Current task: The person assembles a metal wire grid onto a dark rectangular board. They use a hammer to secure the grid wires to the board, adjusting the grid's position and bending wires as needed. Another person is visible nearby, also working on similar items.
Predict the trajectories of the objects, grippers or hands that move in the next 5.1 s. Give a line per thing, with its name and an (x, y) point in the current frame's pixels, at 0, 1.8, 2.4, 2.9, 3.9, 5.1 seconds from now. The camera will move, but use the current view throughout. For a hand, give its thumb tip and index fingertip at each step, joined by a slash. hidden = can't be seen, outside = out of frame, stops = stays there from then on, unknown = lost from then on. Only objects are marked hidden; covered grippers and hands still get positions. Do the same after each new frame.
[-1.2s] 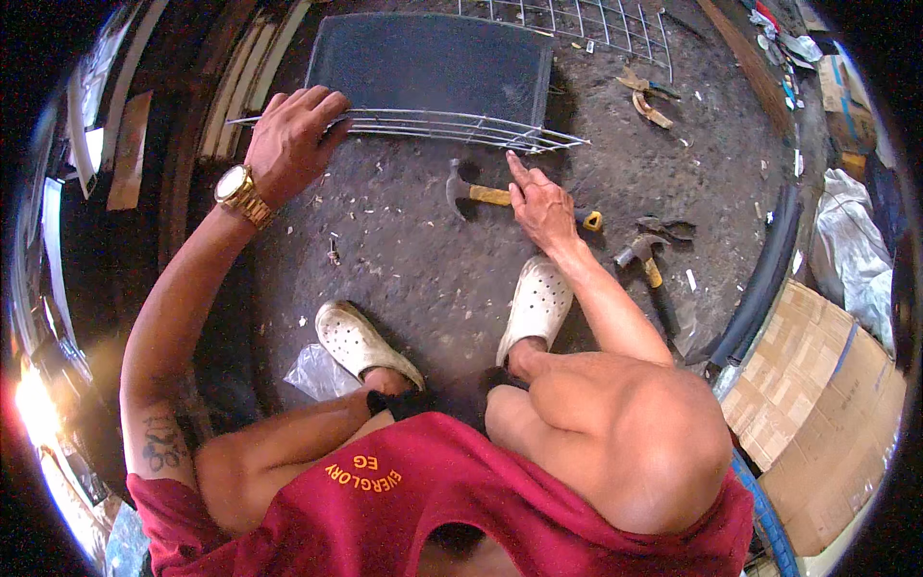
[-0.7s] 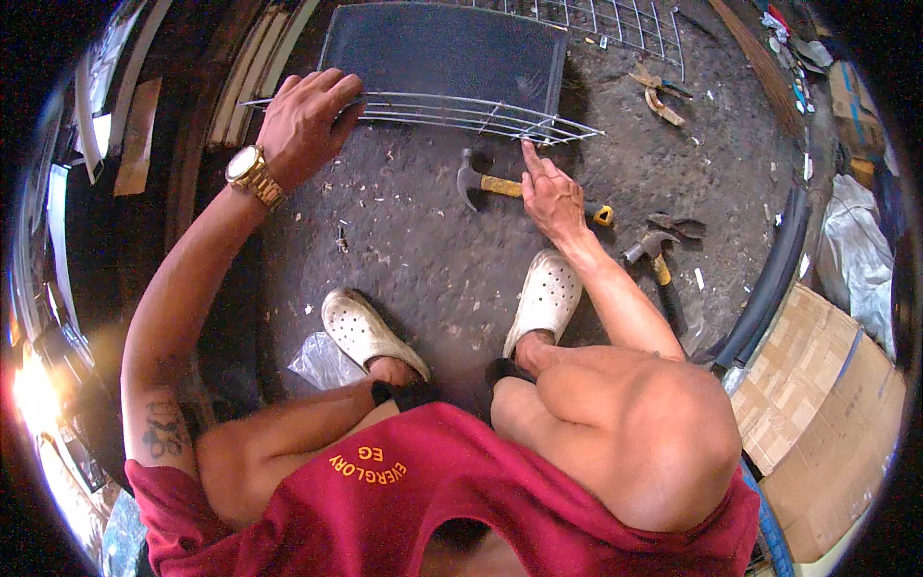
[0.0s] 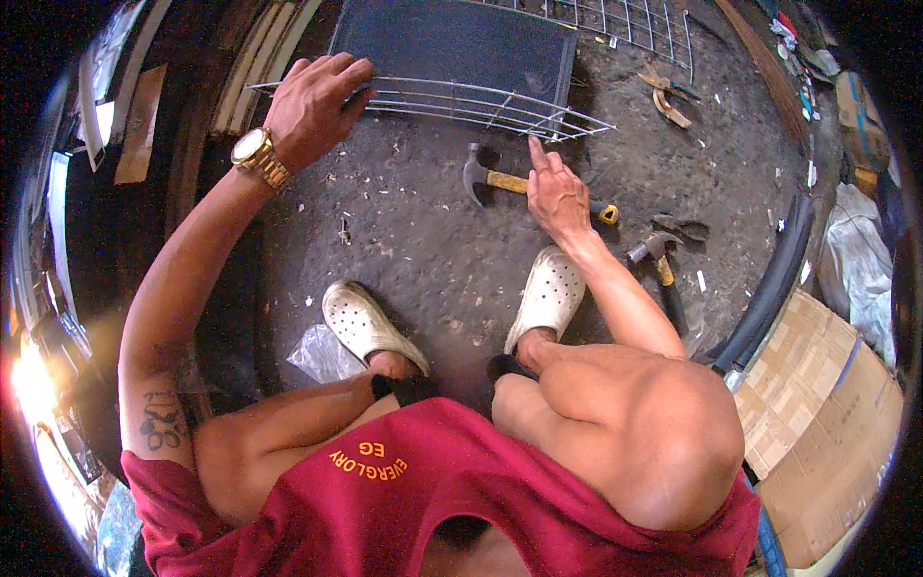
small metal nail: hidden hidden (540, 163) (536, 160) (534, 183) hidden
left hand: (367, 90)/(365, 76) (379, 103)/(370, 97) (389, 96)/(384, 91) stops
right hand: (533, 176)/(535, 136) (513, 162)/(518, 141) (525, 160)/(536, 158) (541, 163)/(545, 163) (537, 149)/(536, 153) (614, 182)/(626, 172)

